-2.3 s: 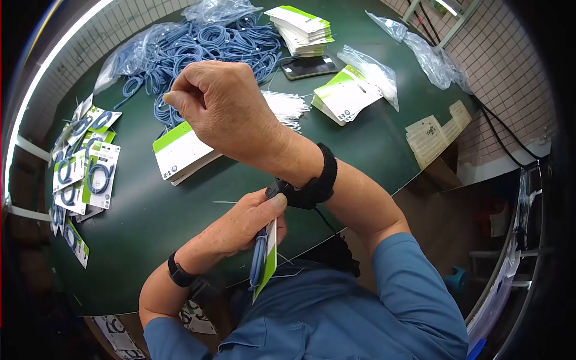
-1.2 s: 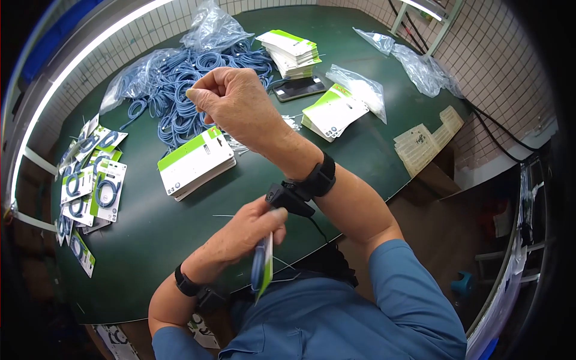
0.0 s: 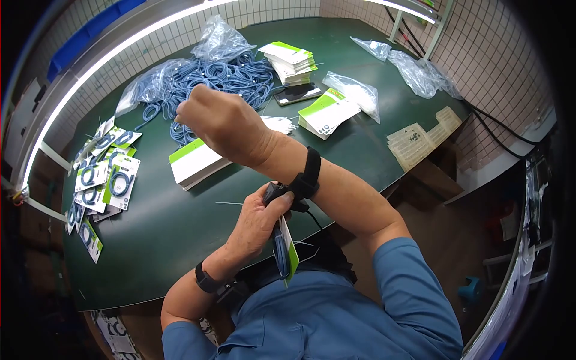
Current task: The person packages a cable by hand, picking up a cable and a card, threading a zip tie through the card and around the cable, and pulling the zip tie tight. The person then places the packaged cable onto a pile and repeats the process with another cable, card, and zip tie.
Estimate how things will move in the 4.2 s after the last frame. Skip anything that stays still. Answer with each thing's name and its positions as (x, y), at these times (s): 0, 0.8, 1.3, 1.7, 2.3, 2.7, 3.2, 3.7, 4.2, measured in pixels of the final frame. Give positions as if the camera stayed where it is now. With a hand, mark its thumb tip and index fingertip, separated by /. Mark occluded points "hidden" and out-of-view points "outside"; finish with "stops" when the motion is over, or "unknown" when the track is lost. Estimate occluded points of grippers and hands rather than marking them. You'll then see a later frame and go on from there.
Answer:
green and white card with blue cable attached: (284, 248) (249, 223) (161, 123) (186, 87) (197, 100) (205, 95) (206, 104) (177, 131) (216, 156)
left hand: (291, 193)/(295, 198) (219, 166)/(253, 180) (134, 115)/(156, 113) (196, 89)/(179, 86) (215, 127)/(217, 118) (208, 106)/(199, 98) (205, 108)/(193, 101) (162, 115)/(167, 120) (198, 136)/(208, 144)
right hand: (189, 118)/(187, 114) (215, 118)/(220, 114) (256, 117)/(257, 118) (192, 223)/(187, 198) (184, 227)/(183, 209) (182, 239)/(178, 209) (186, 233)/(179, 207) (228, 127)/(227, 127) (228, 147)/(225, 133)

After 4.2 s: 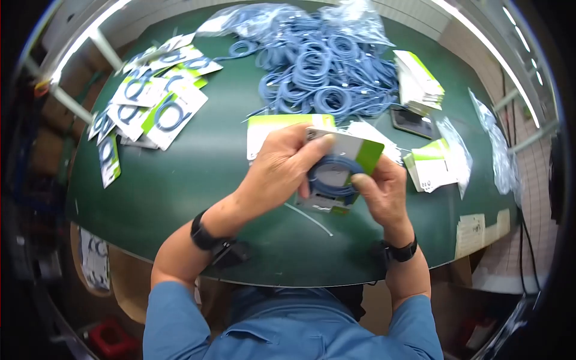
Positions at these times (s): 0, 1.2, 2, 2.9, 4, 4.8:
green and white card with blue cable attached: (335, 173) (196, 70) (234, 69) (305, 102) (317, 146) (317, 147)
white zip tie: (310, 217) (300, 213) (289, 231) (324, 177) (363, 200) (385, 205)
left hand: (329, 138)/(330, 150) (195, 70)/(203, 50) (199, 62)/(226, 49) (298, 118)/(296, 102) (325, 185)/(316, 174) (324, 184)/(319, 174)
right hand: (357, 174)/(353, 146) (307, 217)/(311, 208) (298, 233)/(305, 226) (344, 175)/(334, 167) (354, 190)/(367, 181) (375, 188)/(375, 178)

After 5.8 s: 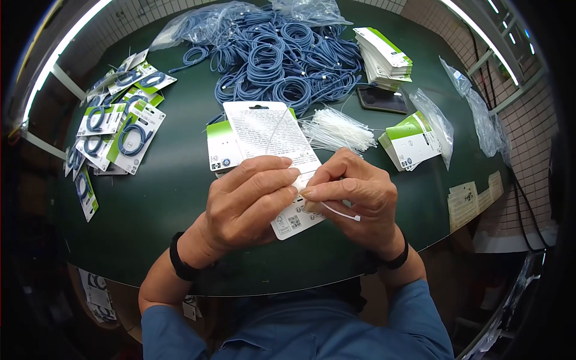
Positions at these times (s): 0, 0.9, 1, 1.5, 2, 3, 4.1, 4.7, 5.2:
green and white card with blue cable attached: (275, 166) (307, 179) (300, 173) (305, 180) (307, 173) (308, 172) (313, 185) stops
white zip tie: (331, 209) (305, 174) (301, 173) (307, 176) (313, 184) (312, 198) (332, 166) (334, 187) (329, 189)
left hand: (296, 202)/(287, 190) (291, 143)/(299, 139) (281, 131)/(291, 126) (300, 155)/(301, 140) (301, 162)/(301, 130) (296, 161)/(294, 128) (311, 172)/(313, 150) stops
right hand: (307, 204)/(306, 193) (357, 162)/(362, 145) (336, 169)/(342, 157) (314, 174)/(309, 174) (312, 191)/(320, 193) (308, 237)/(323, 229) (330, 161)/(337, 152) (334, 178)/(339, 171) (329, 178)/(335, 170)

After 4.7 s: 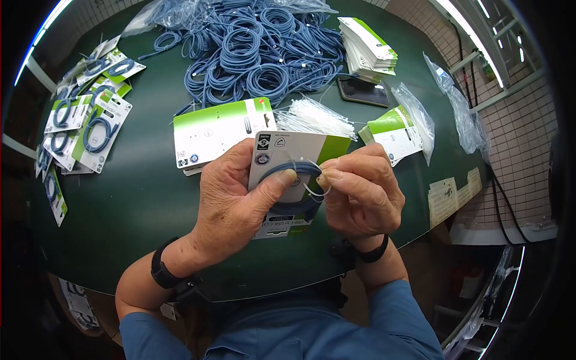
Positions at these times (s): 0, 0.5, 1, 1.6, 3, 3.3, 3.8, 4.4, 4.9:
green and white card with blue cable attached: (292, 184) (290, 184) (288, 182) (286, 179) (292, 187) (302, 198) (296, 202) (288, 207) (266, 176)
white zip tie: (320, 193) (314, 196) (312, 195) (309, 189) (301, 178) (309, 195) (305, 185) (301, 169) (271, 148)
right hand: (318, 181)/(326, 174) (313, 182)/(321, 173) (309, 175)/(316, 171) (310, 172)/(311, 166) (348, 138)/(352, 122) (319, 160)/(304, 159) (303, 155)/(310, 156) (311, 143)/(321, 146) (291, 162)/(276, 148)

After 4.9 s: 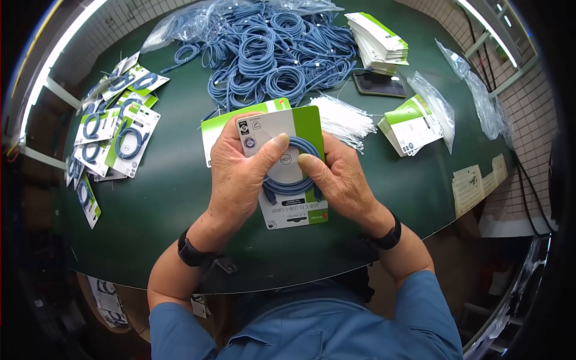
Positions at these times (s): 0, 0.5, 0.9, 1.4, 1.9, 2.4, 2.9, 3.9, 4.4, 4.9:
green and white card with blue cable attached: (286, 167) (299, 149) (298, 148) (306, 152) (318, 152) (320, 151) (319, 153) (126, 77) stops
white zip tie: (288, 141) (315, 115) (314, 116) (318, 118) (321, 119) (324, 118) (320, 124) hidden hidden hidden
left hand: (285, 138)/(276, 118) (317, 180)/(318, 154) (318, 172)/(314, 155) (292, 147)/(295, 135) (297, 148)/(295, 132) (312, 183)/(309, 161) (302, 173)/(309, 162) (191, 95)/(191, 86) (241, 63)/(238, 53) (252, 67)/(239, 52)
right hand: (306, 152)/(294, 142) (340, 126)/(320, 120) (338, 130)/(321, 119) (345, 131)/(322, 116) (346, 125)/(325, 117) (349, 124)/(327, 119) (348, 130)/(324, 123) (317, 137)/(306, 142) (319, 137)/(309, 142) unknown

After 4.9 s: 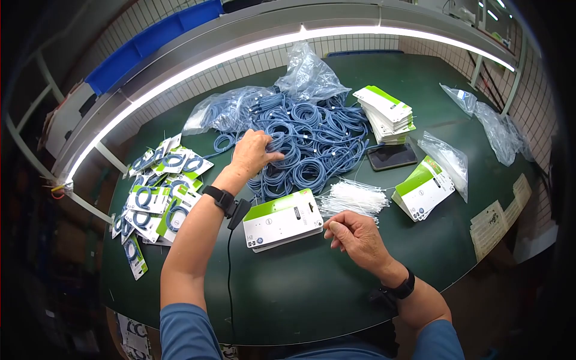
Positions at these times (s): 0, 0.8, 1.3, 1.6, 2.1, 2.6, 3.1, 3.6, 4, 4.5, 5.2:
coiled blue cable: (273, 142) (311, 256) (306, 255) (322, 227) (315, 228) (312, 232) (306, 235) (306, 242) (306, 243) (305, 254) (306, 256)
left hand: (279, 162)/(268, 149) (299, 222)/(316, 245) (308, 235)/(308, 234) (295, 234)/(284, 212) (285, 222)/(300, 206) (272, 208)/(294, 197) (269, 209)/(296, 201) (314, 241)/(317, 224) (310, 234)/(314, 224) (316, 254)/(319, 230) (319, 254)/(323, 239)

